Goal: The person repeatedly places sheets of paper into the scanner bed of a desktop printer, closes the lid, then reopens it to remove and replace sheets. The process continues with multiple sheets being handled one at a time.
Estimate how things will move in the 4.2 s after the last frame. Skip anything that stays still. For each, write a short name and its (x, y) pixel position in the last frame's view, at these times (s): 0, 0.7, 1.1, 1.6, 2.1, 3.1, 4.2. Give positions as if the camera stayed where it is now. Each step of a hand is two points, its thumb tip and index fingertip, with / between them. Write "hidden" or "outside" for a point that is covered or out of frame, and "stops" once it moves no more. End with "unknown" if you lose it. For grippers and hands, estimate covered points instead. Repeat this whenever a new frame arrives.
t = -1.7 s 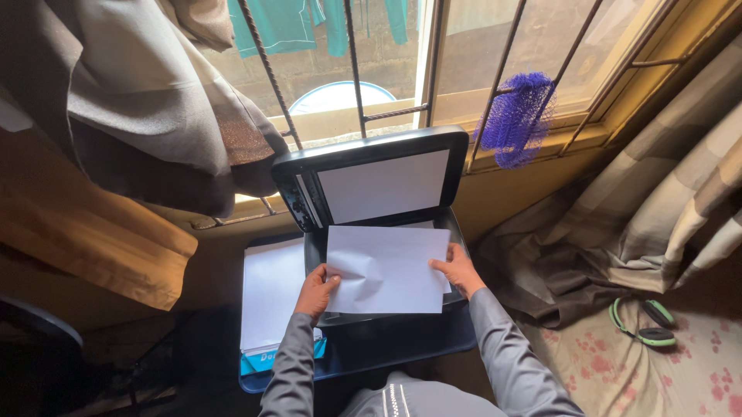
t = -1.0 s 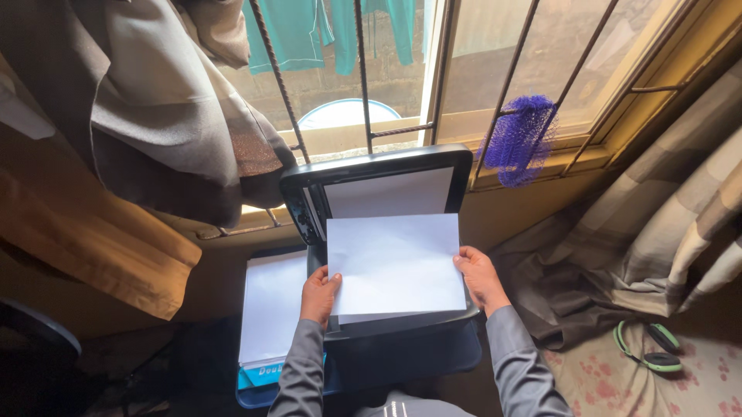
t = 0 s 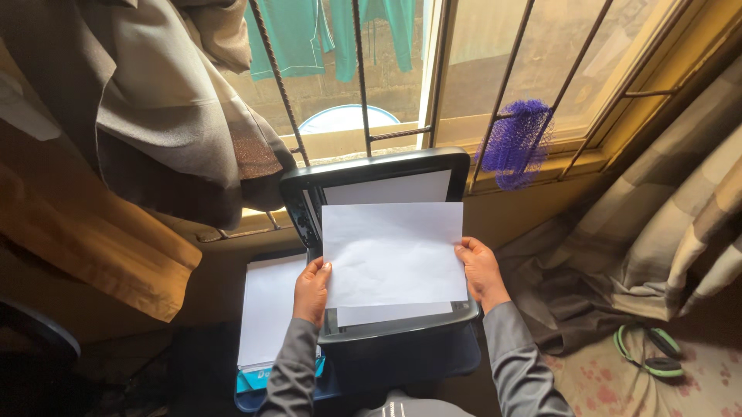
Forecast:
white paper sheet: (393, 254) (396, 252) (395, 252) (397, 245) (390, 252) (394, 265) (378, 268)
left hand: (328, 265)/(334, 259) (328, 263)/(335, 257) (328, 263)/(336, 257) (332, 263)/(334, 258) (316, 252)/(319, 238) (330, 264)/(339, 248) (313, 273)/(322, 257)
right hand: (456, 246)/(450, 243) (459, 244)/(452, 242) (459, 243)/(452, 240) (458, 241)/(455, 238) (473, 249)/(456, 238) (456, 254)/(455, 249) (442, 254)/(438, 246)

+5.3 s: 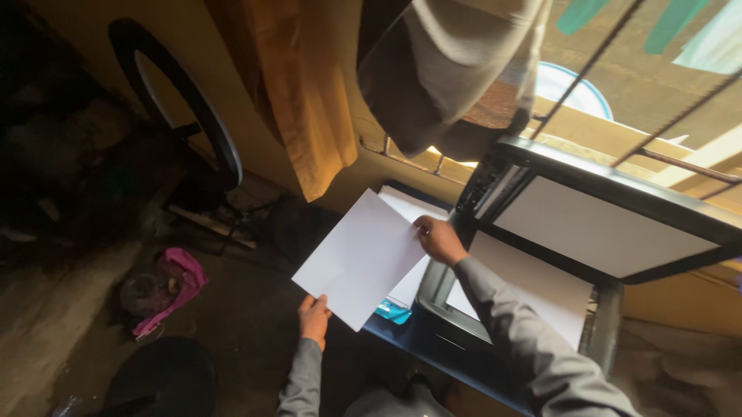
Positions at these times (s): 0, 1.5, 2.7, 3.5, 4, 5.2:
white paper sheet: (362, 259) (394, 235) (398, 251) stops
white paper sheet: (531, 292) (531, 292) (534, 306) (518, 315) (531, 310) (570, 297)
left hand: (325, 294)/(329, 295) (374, 272)/(349, 276) (466, 292)/(453, 269) (469, 288)/(470, 274) (468, 280)/(473, 268) (477, 255)/(486, 253)
right hand: (423, 233)/(417, 224) (435, 241)/(436, 227) (552, 352)/(567, 342) (550, 353)/(569, 339) (588, 345)/(582, 333) (639, 338)/(630, 328)

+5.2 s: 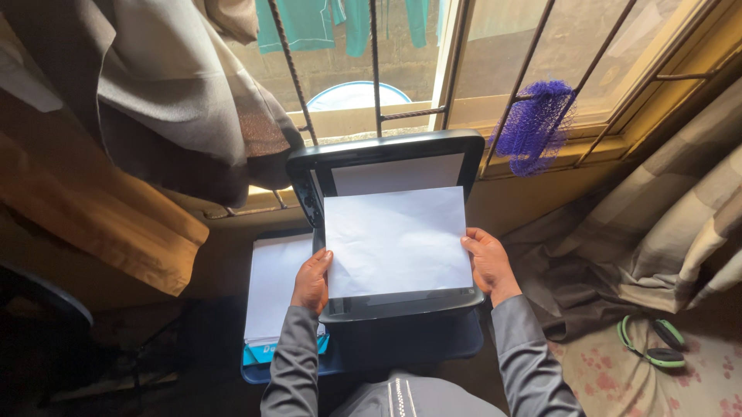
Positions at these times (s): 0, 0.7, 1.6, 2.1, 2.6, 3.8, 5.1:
white paper sheet: (397, 241) (396, 243) (398, 257) (399, 258) (401, 257) (336, 245) (270, 285)
left hand: (328, 253)/(339, 247) (333, 259)/(340, 249) (329, 250)/(337, 233) (331, 258)/(345, 244) (331, 256)/(346, 242) (276, 267)/(284, 253) (277, 329)/(272, 337)
right hand: (464, 238)/(456, 235) (463, 239)/(457, 236) (466, 245)/(469, 233) (462, 245)/(464, 228) (464, 243)/(464, 228) (397, 215)/(393, 204) (287, 235)/(287, 236)

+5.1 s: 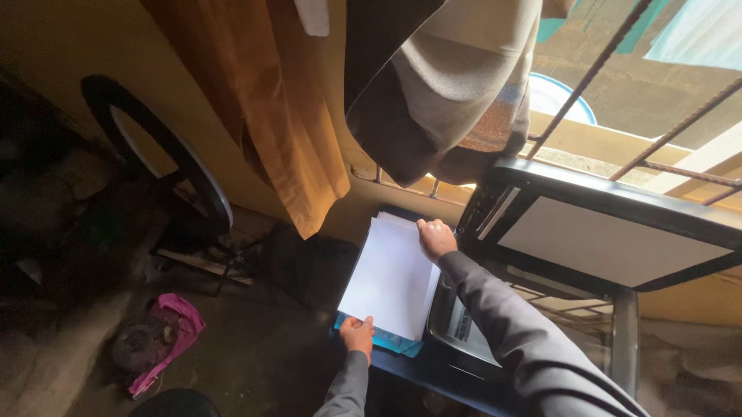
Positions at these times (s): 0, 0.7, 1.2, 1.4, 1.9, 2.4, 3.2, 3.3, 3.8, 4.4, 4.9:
left hand: (371, 314)/(364, 320) (383, 311)/(378, 316) (379, 310)/(375, 316) (362, 316)/(363, 317) (363, 327)/(361, 324) (366, 318)/(357, 312) (370, 313)/(349, 317) (370, 312)/(349, 315) (361, 311)/(352, 316) (353, 308)/(347, 312) (366, 309)/(356, 299)
right hand: (425, 231)/(423, 232) (420, 251)/(420, 244) (410, 271)/(407, 260) (405, 265)/(403, 253) (406, 252)/(405, 243) (412, 239)/(407, 225) (400, 251)/(403, 214) (400, 250)/(404, 213) (408, 225)/(406, 226) (414, 221)/(405, 217) (417, 223)/(412, 214)

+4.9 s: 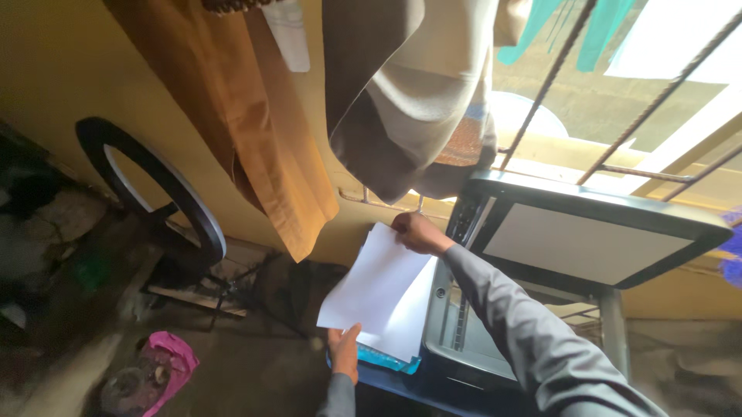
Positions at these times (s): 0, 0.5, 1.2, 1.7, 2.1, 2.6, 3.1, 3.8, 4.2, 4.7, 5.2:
white paper sheet: (376, 279) (422, 295) (515, 337) (582, 361) (597, 371) (567, 342) (541, 341) (537, 338) (538, 336) (551, 338) (551, 338)
black printer scanner lid: (580, 239) (580, 239) (580, 239) (580, 239) (580, 239) (580, 239) (580, 239) (580, 239) (580, 239) (560, 239) (558, 254)
left hand: (357, 326)/(347, 317) (347, 308)/(348, 301) (418, 319)/(418, 312) (447, 307)/(454, 281) (478, 318)/(470, 295) (471, 309)/(460, 291) (469, 311)/(467, 304) (470, 310)/(470, 305) (468, 311)/(470, 307) (450, 187)/(446, 184) (461, 204)/(456, 210)
right hand: (398, 238)/(393, 229) (474, 230)/(472, 221) (590, 286)/(586, 280) (666, 373)/(671, 365) (665, 407)/(675, 398) (636, 378)/(648, 361) (598, 361)/(602, 351) (596, 363)/(590, 353) (598, 363)/(591, 352) (741, 248)/(733, 242) (728, 271)/(725, 271)

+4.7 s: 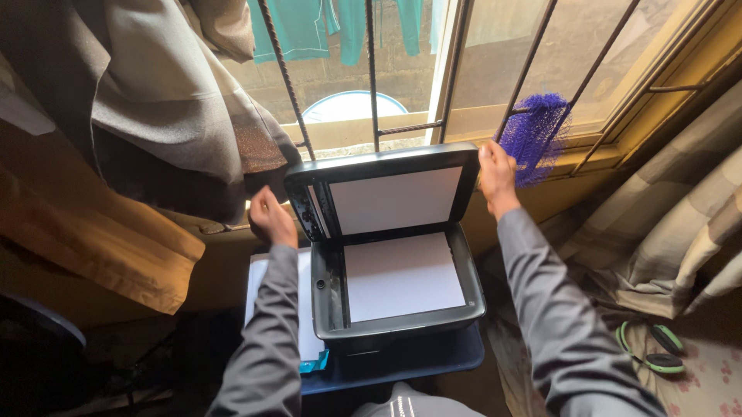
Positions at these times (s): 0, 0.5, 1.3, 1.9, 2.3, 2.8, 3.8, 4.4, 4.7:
black printer scanner lid: (385, 195) (384, 206) (397, 266) (394, 270) (392, 269) (391, 270) (395, 259) (387, 215) (383, 199)
left hand: (266, 188)/(267, 187) (281, 198)/(282, 205) (312, 328)/(306, 307) (316, 336)/(315, 318) (315, 337)/(312, 317) (316, 337)/(306, 316) (311, 326)/(299, 304) (292, 228)/(280, 223) (289, 189)/(282, 193)
right hand: (485, 151)/(485, 148) (479, 171)/(482, 171) (484, 304)/(486, 274) (478, 315)/(481, 284) (478, 315)/(476, 288) (476, 317)/(475, 288) (480, 306)/(486, 274) (472, 210)/(494, 188) (462, 170)/(483, 158)

